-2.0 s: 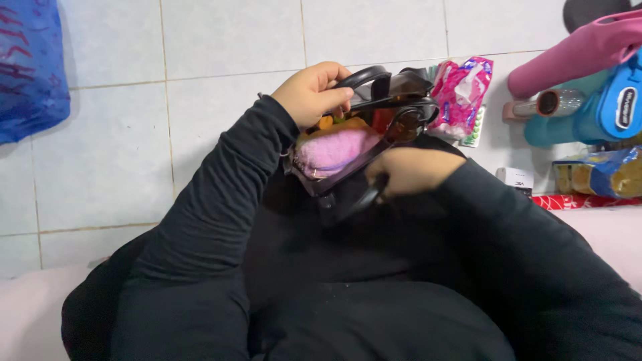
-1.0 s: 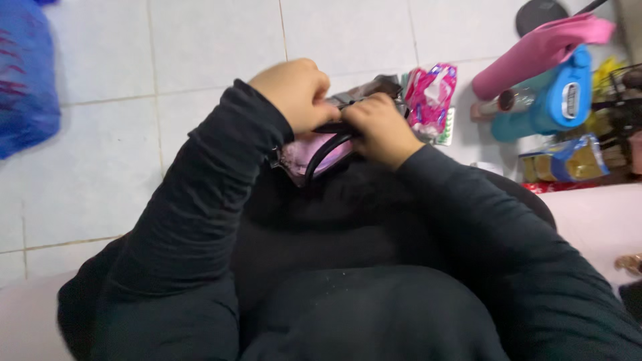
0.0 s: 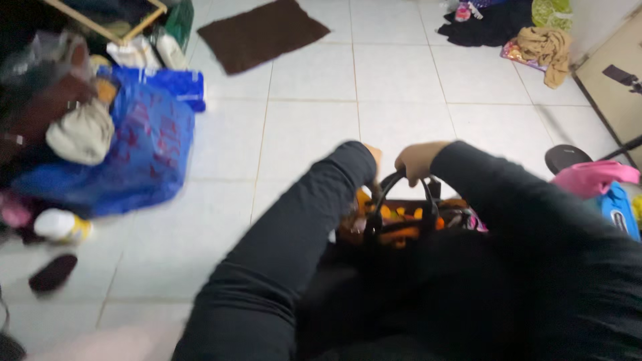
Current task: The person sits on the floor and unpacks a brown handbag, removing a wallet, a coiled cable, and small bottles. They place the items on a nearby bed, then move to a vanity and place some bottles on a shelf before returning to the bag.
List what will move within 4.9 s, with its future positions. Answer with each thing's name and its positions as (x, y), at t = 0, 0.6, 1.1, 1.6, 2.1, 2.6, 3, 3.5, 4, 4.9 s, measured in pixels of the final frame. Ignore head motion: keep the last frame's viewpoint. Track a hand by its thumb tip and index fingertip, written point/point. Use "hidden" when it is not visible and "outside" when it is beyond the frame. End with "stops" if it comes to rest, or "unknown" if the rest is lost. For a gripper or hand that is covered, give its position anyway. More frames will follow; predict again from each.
brown translucent handbag: (396, 221) (419, 168) (432, 151) (409, 144) (402, 152) (406, 140) (418, 145) (412, 159) (406, 122) outside
fluffy pink pouch: hidden hidden hidden (401, 140) (396, 149) (396, 137) (399, 145) (397, 156) (393, 104) outside
white bottle with green cap: hidden hidden hidden (419, 142) (418, 142) (416, 143) (415, 143) (413, 153) hidden hidden
left hand: (372, 199)/(364, 179) (418, 141)/(408, 127) (417, 117)/(412, 111) (372, 128)/(367, 127) (362, 128)/(375, 132) (373, 115)/(381, 126) (365, 111)/(374, 121) (378, 118)/(380, 131) (397, 111)/(386, 123) outside
right hand: (411, 185)/(404, 177) (422, 137)/(413, 137) (430, 119)/(420, 119) (453, 103)/(452, 107) (461, 124)/(460, 116) (411, 149)/(410, 117) (447, 148)/(444, 134) (442, 156)/(432, 153) (447, 130)/(444, 133) outside

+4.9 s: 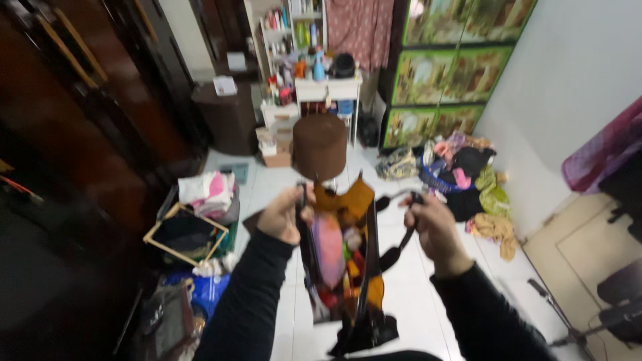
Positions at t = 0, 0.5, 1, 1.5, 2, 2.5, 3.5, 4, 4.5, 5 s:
brown translucent handbag: (343, 256) (355, 137) (332, 57) (327, 41) (322, 41) (319, 53) (323, 65) (340, 90) (339, 81) (322, 41)
fluffy pink pouch: (328, 249) (342, 206) (334, 130) (333, 116) (327, 103) (332, 98) (338, 109) (344, 117) stops
white bottle with green cap: hidden (359, 224) (349, 172) (342, 140) (338, 119) (340, 120) (343, 120) (351, 127) stops
left hand: (296, 190)/(308, 188) (304, 148)/(314, 147) (298, 104)/(305, 103) (311, 84)/(314, 85) (310, 87)/(312, 89) (327, 87)/(331, 90) (332, 106)/(331, 106) (339, 109)/(336, 109) (338, 103)/(337, 104) (316, 77)/(315, 74)
right hand: (417, 206)/(407, 200) (394, 153)/(381, 147) (383, 79)/(378, 80) (366, 71)/(364, 73) (341, 67)/(341, 69) (335, 63)/(339, 64) (333, 80)/(336, 71) (335, 89)/(336, 88) (341, 87)/(340, 87) (315, 78)/(317, 72)

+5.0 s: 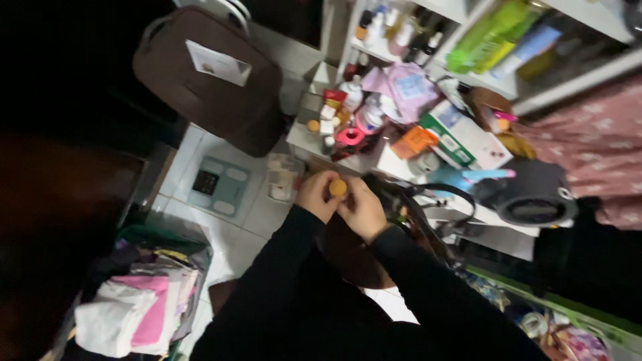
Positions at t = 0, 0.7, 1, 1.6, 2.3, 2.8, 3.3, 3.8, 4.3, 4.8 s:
brown translucent handbag: (411, 226) (411, 226) (411, 226) (411, 226) (455, 234) (441, 247) (409, 248) (398, 254) (389, 268) (387, 258)
fluffy pink pouch: (374, 209) (374, 209) (374, 209) (374, 209) (374, 209) (383, 227) (364, 232) (357, 235) (355, 258) (352, 253)
small bottle with orange cap: (338, 189) (341, 138) (325, 130) (207, 221) stops
white bottle with green cap: (374, 190) (374, 190) (374, 190) (374, 190) (374, 190) (386, 204) (365, 213) (375, 222) (390, 234) (412, 254)
left hand: (341, 194)/(336, 176) (308, 209)/(309, 199) (305, 218)/(309, 208) (305, 207)/(305, 199) (358, 212)/(354, 201) (354, 254)/(361, 256) (335, 239)/(338, 231) (322, 222)/(319, 216) (324, 250)/(328, 248) (334, 217)/(353, 206)
right hand: (340, 203)/(344, 176) (343, 149)/(343, 145) (328, 144)/(327, 134) (358, 188)/(355, 173) (408, 265)/(418, 233) (389, 271)/(391, 253) (385, 288)/(383, 265) (392, 281)/(395, 276) (363, 314)/(376, 296) (353, 296)/(353, 291)

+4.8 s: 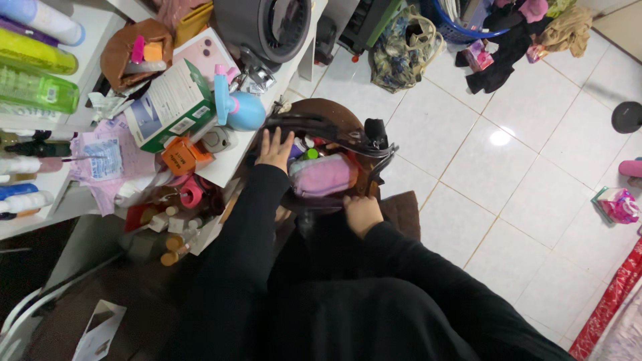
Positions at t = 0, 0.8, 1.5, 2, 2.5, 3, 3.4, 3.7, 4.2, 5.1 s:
brown translucent handbag: (326, 168) (323, 166) (331, 181) (328, 177) (325, 176) (339, 176) (324, 176) (355, 160) stops
fluffy pink pouch: (323, 175) (323, 175) (322, 189) (312, 189) (301, 185) (402, 115) stops
lilac bottle with white cap: (297, 149) (297, 149) (297, 149) hidden hidden hidden (302, 201) (335, 146) outside outside
left hand: (282, 162)/(289, 138) (318, 230)/(324, 206) (320, 222)/(304, 200) (313, 210)/(286, 179) (320, 222)/(318, 202) (315, 224)/(314, 206) (308, 220)/(297, 184) (337, 155)/(334, 119) (366, 117)/(351, 88) (372, 123)/(353, 108)
right hand: (350, 210)/(349, 204) (350, 156)/(347, 139) (347, 193)/(348, 180) (344, 200)/(345, 193) (324, 179)/(328, 176) (313, 185)/(318, 173) (322, 190)/(323, 181) (351, 156)/(345, 120) outside outside

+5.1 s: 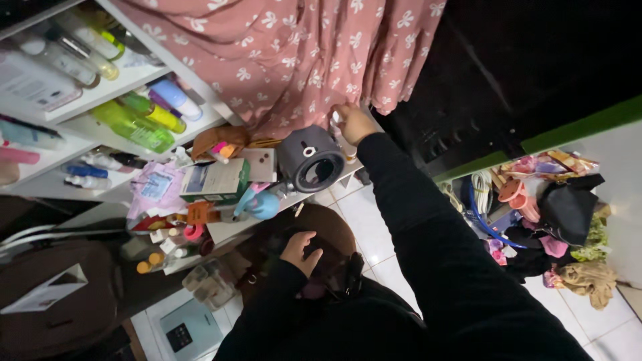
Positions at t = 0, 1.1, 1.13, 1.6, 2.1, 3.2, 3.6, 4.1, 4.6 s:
brown translucent handbag: (319, 276) (320, 250) (319, 248) (313, 255) (317, 248) (327, 261) (326, 271) (333, 272) (332, 275)
lilac bottle with white cap: (338, 121) (395, 55) stops
left hand: (320, 252)/(313, 233) (306, 242)/(297, 241) (303, 240)/(294, 238) (271, 294)/(272, 273) (270, 280)/(271, 280) (277, 301)/(276, 295) (274, 303)/(278, 292) (273, 297)/(270, 296) (265, 296)/(262, 295)
right hand: (339, 125)/(332, 109) (396, 149)/(399, 141) (395, 164)/(400, 160) (324, 275)/(323, 261) (335, 264)/(354, 236) (293, 256)/(294, 249) (284, 268)/(280, 259) (286, 258)/(291, 252) (290, 264)/(293, 256)

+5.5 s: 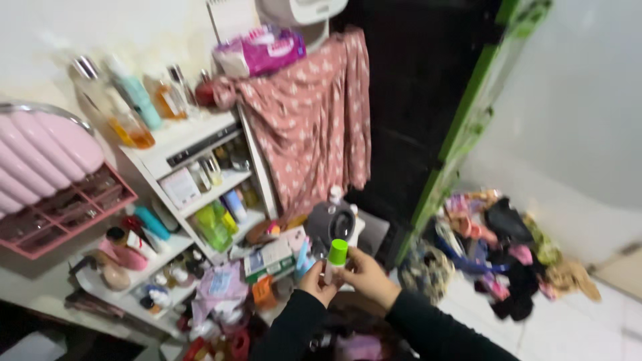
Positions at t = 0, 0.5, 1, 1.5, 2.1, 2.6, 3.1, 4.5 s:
white bottle with green cap: (336, 259) (376, 112) outside outside outside outside outside outside
left hand: (341, 281)/(334, 265) (340, 219)/(341, 222) (326, 195)/(318, 178) (303, 208)/(297, 184) (315, 165)/(311, 151) (312, 164)/(308, 150) (303, 70)/(294, 60) (305, 79)/(298, 70)
right hand: (336, 269)/(335, 250) (368, 129)/(372, 112) outside outside outside outside outside outside

